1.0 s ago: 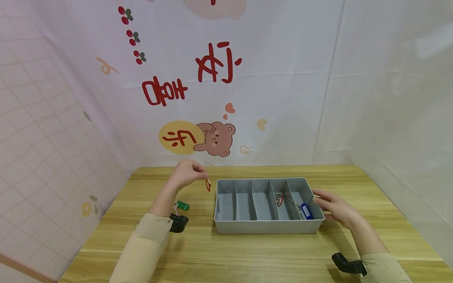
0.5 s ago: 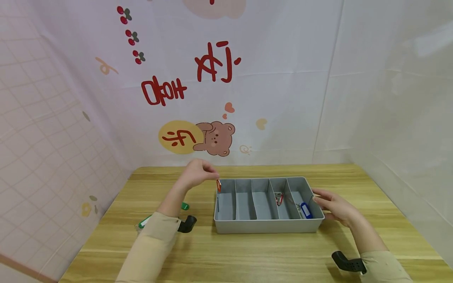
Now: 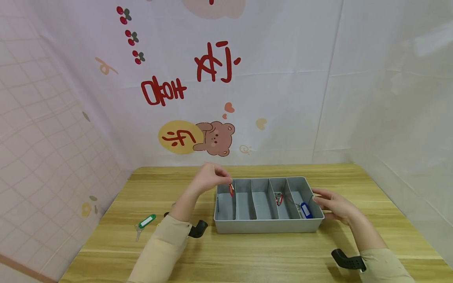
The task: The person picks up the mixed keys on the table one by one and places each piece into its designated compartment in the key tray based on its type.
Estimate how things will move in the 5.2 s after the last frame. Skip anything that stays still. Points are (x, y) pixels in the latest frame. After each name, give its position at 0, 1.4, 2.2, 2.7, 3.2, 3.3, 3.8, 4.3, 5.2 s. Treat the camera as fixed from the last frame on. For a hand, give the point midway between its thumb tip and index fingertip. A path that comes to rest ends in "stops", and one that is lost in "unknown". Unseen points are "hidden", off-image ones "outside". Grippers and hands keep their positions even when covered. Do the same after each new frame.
key with red tag: (231, 189) (279, 198) (284, 199) (283, 203) (280, 203) stops
left hand: (232, 181) (282, 188) (288, 191) (288, 195) (288, 189) (288, 188) (289, 186) (289, 188) (277, 184)

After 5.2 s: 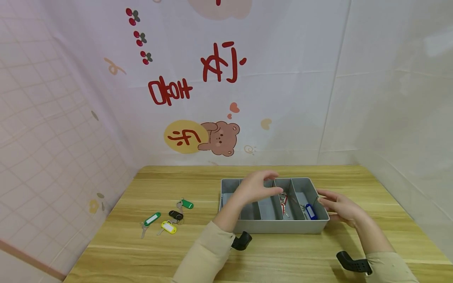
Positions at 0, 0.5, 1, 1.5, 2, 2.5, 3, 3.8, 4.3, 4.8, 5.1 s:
left hand: (282, 184) (276, 184) (265, 185) (247, 184) (230, 182) (216, 179) (204, 178) (190, 182) (185, 186) (184, 192) (183, 195)

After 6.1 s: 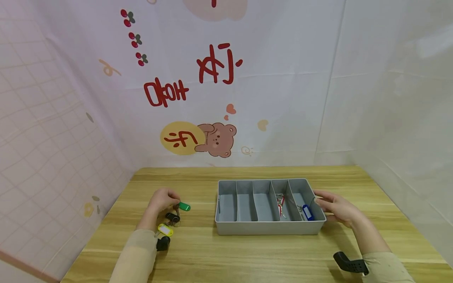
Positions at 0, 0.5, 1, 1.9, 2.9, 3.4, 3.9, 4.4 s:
key with green tag: (183, 207) (183, 207) (183, 207) (189, 200) (200, 191) (207, 188) (217, 185) (234, 189)
left hand: (178, 203) (177, 203) (178, 200) (186, 193) (195, 183) (203, 180) (215, 178) (232, 180)

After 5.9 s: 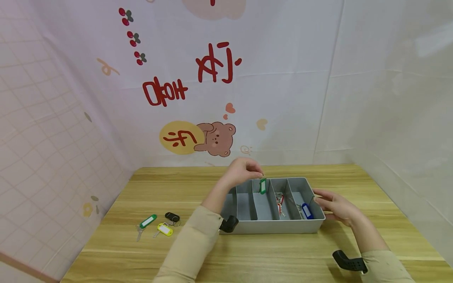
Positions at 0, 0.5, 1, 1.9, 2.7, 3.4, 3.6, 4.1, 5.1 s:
key with green tag: (263, 186) (262, 186) (263, 189) (264, 207) stops
left hand: (264, 176) (265, 178) (267, 182) (264, 177) (264, 179) (255, 182) (252, 184) (245, 190) (203, 192)

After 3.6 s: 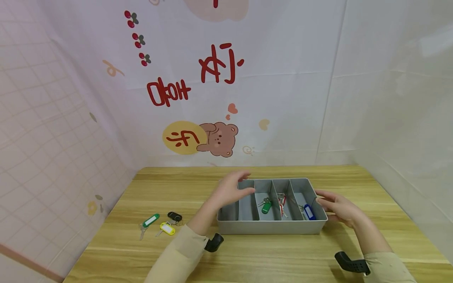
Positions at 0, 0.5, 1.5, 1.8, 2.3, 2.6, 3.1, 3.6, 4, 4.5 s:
left hand: (254, 183) (247, 189) (206, 191) (189, 189) (165, 193) (158, 197) (150, 204) (146, 214) (144, 219) (144, 222)

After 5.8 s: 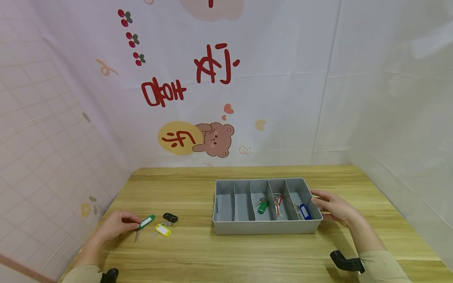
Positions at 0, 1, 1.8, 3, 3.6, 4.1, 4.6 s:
key with green tag: (146, 222) (148, 218) (154, 213) (176, 204) (193, 200) (208, 196) (223, 192)
left hand: (139, 227) (142, 218) (151, 207) (174, 196) (192, 192) (207, 188) (225, 184)

